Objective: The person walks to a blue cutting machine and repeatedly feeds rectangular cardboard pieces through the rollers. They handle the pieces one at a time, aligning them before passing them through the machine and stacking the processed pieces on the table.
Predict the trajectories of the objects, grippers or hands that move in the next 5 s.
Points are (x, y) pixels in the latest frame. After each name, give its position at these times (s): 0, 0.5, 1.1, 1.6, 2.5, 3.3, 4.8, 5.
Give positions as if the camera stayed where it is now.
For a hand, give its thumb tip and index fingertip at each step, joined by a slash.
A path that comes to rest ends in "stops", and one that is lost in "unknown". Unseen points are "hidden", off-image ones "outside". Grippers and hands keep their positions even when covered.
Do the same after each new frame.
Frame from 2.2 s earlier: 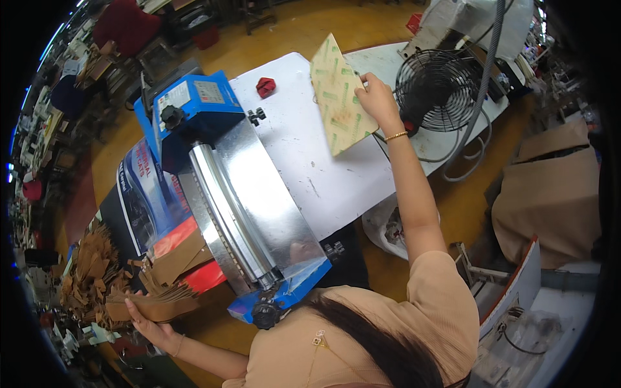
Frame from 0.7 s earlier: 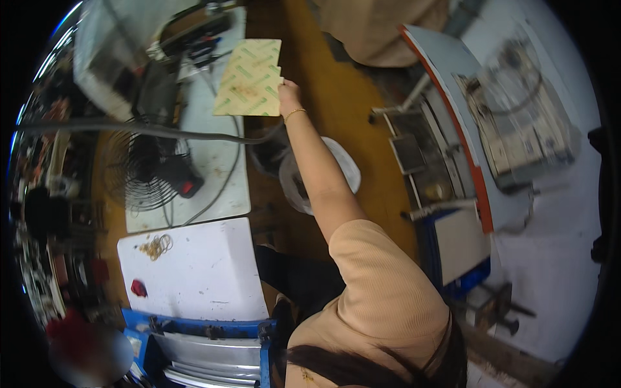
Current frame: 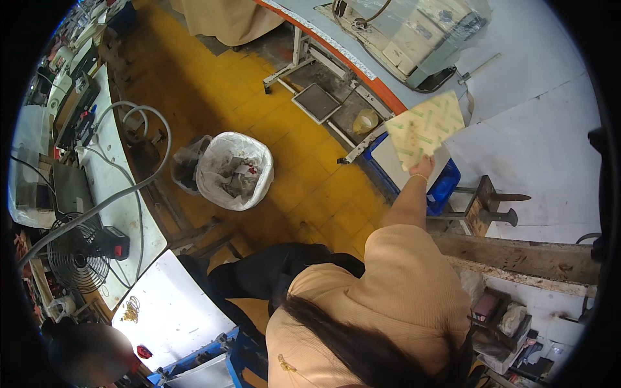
yellow sheet with green print: (425, 129) (439, 112) (431, 131) hidden hidden hidden hidden hidden
thin rubber band: hidden hidden hidden hidden outside (129, 317) hidden hidden
left hand: (177, 340)/(167, 330) (190, 363)/(180, 354) outside outside outside outside outside outside
right hand: (424, 153)/(428, 149) (453, 124)/(452, 128) (286, 132)/(277, 123) outside outside (132, 317)/(130, 312) outside outside

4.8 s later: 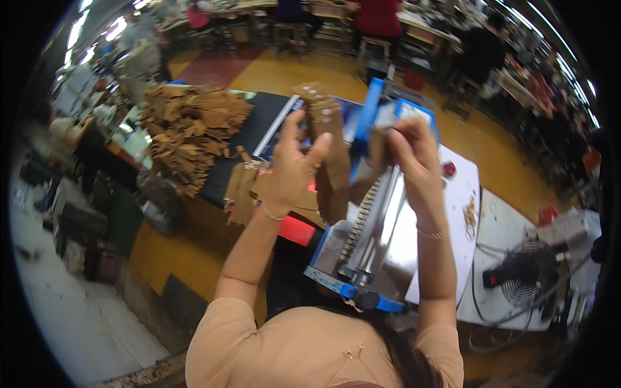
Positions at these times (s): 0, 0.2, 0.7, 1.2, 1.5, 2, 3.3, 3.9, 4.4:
stack of brown strips: (328, 150) (334, 119) (449, 150) (518, 260) (467, 262) (447, 249) stops
brown pointed strip: hidden hidden hidden hidden hidden hidden (414, 246) (388, 233) (350, 216)
left hand: (328, 135)/(311, 108) (339, 128)/(316, 96) (457, 169)/(439, 94) (479, 229)/(494, 155) (372, 154)/(360, 121) (308, 162)/(304, 149) (356, 222)/(352, 221) (356, 221)/(350, 213) (315, 199)/(313, 193)
right hand: (389, 133)/(389, 131) (395, 145)/(398, 140) (491, 134)/(489, 106) (544, 249)/(529, 212) (456, 245)/(451, 241) (443, 226)/(444, 222) (398, 232)/(400, 231) (419, 239)/(421, 233) (438, 233)/(438, 231)

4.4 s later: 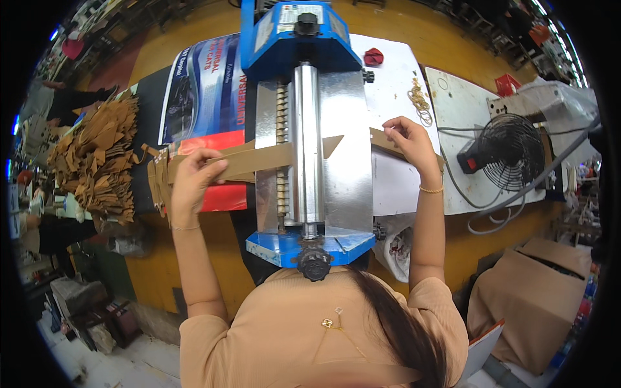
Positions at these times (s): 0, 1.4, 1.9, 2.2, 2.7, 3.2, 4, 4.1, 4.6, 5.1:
brown pointed strip: (272, 157) (190, 175) (194, 172) (194, 170) (195, 168) (201, 169) (201, 169) (201, 169) hidden hidden
brown pointed strip: hidden hidden hidden hidden hidden (402, 156) (351, 145) (342, 146) (278, 148) (225, 155)
left hand: (223, 161)/(219, 155) (172, 175)/(170, 168) (185, 176)/(172, 171) (181, 176)/(166, 168) (172, 175)/(154, 162) (205, 149)/(190, 135) (289, 144)/(283, 133) (284, 150)/(278, 133) (228, 153)/(212, 126) (178, 161)/(158, 139)
right hand: (387, 132)/(386, 130) (396, 142)/(398, 133) (396, 141)/(397, 133) (396, 142)/(398, 133) (398, 142)/(399, 134) (396, 143)/(393, 141) (350, 143)/(350, 133) (363, 144)/(363, 134) (396, 143)/(397, 135) (397, 142)/(396, 132)

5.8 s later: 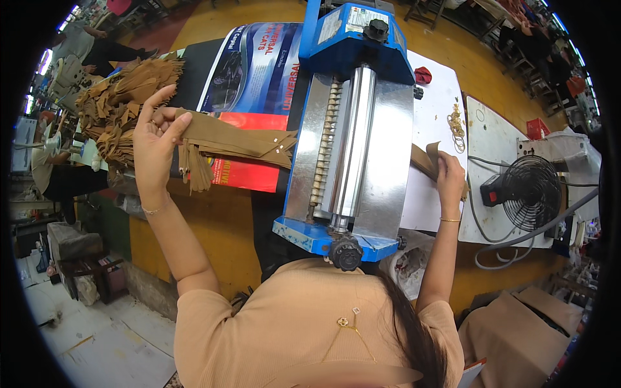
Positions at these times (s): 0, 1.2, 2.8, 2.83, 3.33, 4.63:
brown pointed strip: (223, 131) (244, 140) (244, 140) (244, 140) hidden hidden
brown pointed strip: (437, 158) (396, 154) (186, 133) (187, 133) (234, 142) (243, 139)
brown pointed strip: hidden hidden (435, 153) (435, 153) (437, 158) (439, 172)
left hand: (188, 117)/(176, 91) (327, 136)/(322, 136) (198, 114)/(197, 106) (201, 112)/(200, 105) (194, 137)/(194, 134) (187, 100)/(183, 100)
right hand: (442, 159)/(441, 154) (386, 148)/(388, 142) (442, 153)/(443, 149) (442, 153)/(443, 149) (446, 161)/(446, 157) (448, 176)/(449, 172)

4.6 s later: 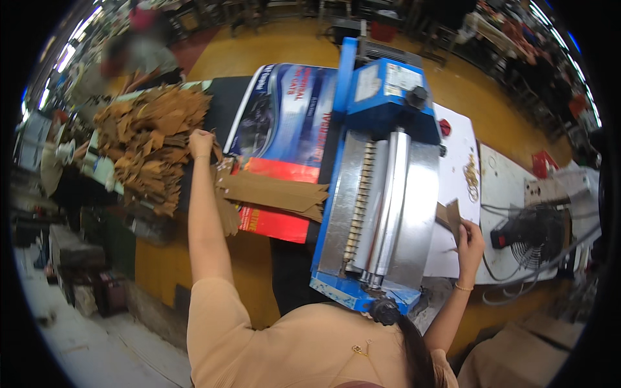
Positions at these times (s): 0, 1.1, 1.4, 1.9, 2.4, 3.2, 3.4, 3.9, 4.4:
brown pointed strip: (455, 223) (463, 227) (440, 221) (426, 217) (382, 206) (315, 190) (282, 191) (274, 182) (270, 186)
brown pointed strip: hidden hidden hidden hidden hidden hidden hidden (447, 211) (466, 218)
narrow brown scrap: (215, 149) (404, 74) stops
left hand: (211, 135)/(207, 136) (371, 69)/(360, 60) (347, 179)/(346, 175) (362, 198)/(356, 200) (338, 192)/(335, 178) (263, 164)/(263, 163) (252, 157)/(251, 152) (230, 160)/(227, 152) (221, 176)/(216, 167)
right hand: (463, 227)/(464, 223) (463, 224)/(461, 218) (430, 209)/(430, 208) (408, 206)/(411, 202) (446, 216)/(447, 210) (448, 215)/(453, 211) (450, 214)/(453, 209) (455, 213)/(455, 209) (474, 217)/(472, 211)

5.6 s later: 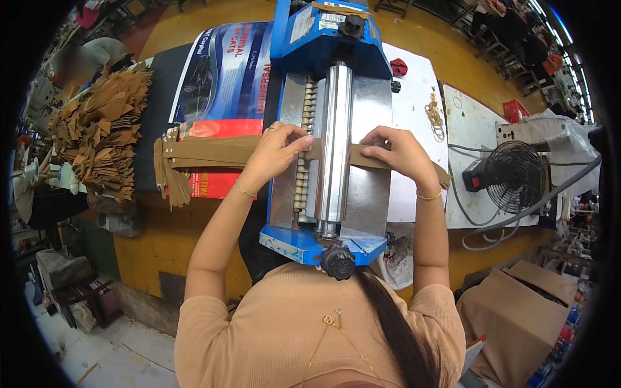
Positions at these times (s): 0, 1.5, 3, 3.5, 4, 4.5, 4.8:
brown pointed strip: (361, 155) (177, 144) (210, 150) (210, 150) hidden hidden hidden
brown pointed strip: hidden hidden (374, 156) (350, 153) (303, 148) (255, 143) (204, 151)
left hand: (310, 142)/(302, 138) (167, 141)/(159, 133) (291, 135)/(288, 138) (306, 148)/(300, 137) (253, 139)/(252, 130) (204, 136)/(206, 128) (169, 130)/(172, 117)
right hand: (365, 150)/(366, 143) (413, 156)/(415, 151) (372, 147)/(372, 147) (384, 154)/(386, 146) (411, 159)/(414, 150) (417, 157)/(417, 152) (421, 150)/(419, 146)

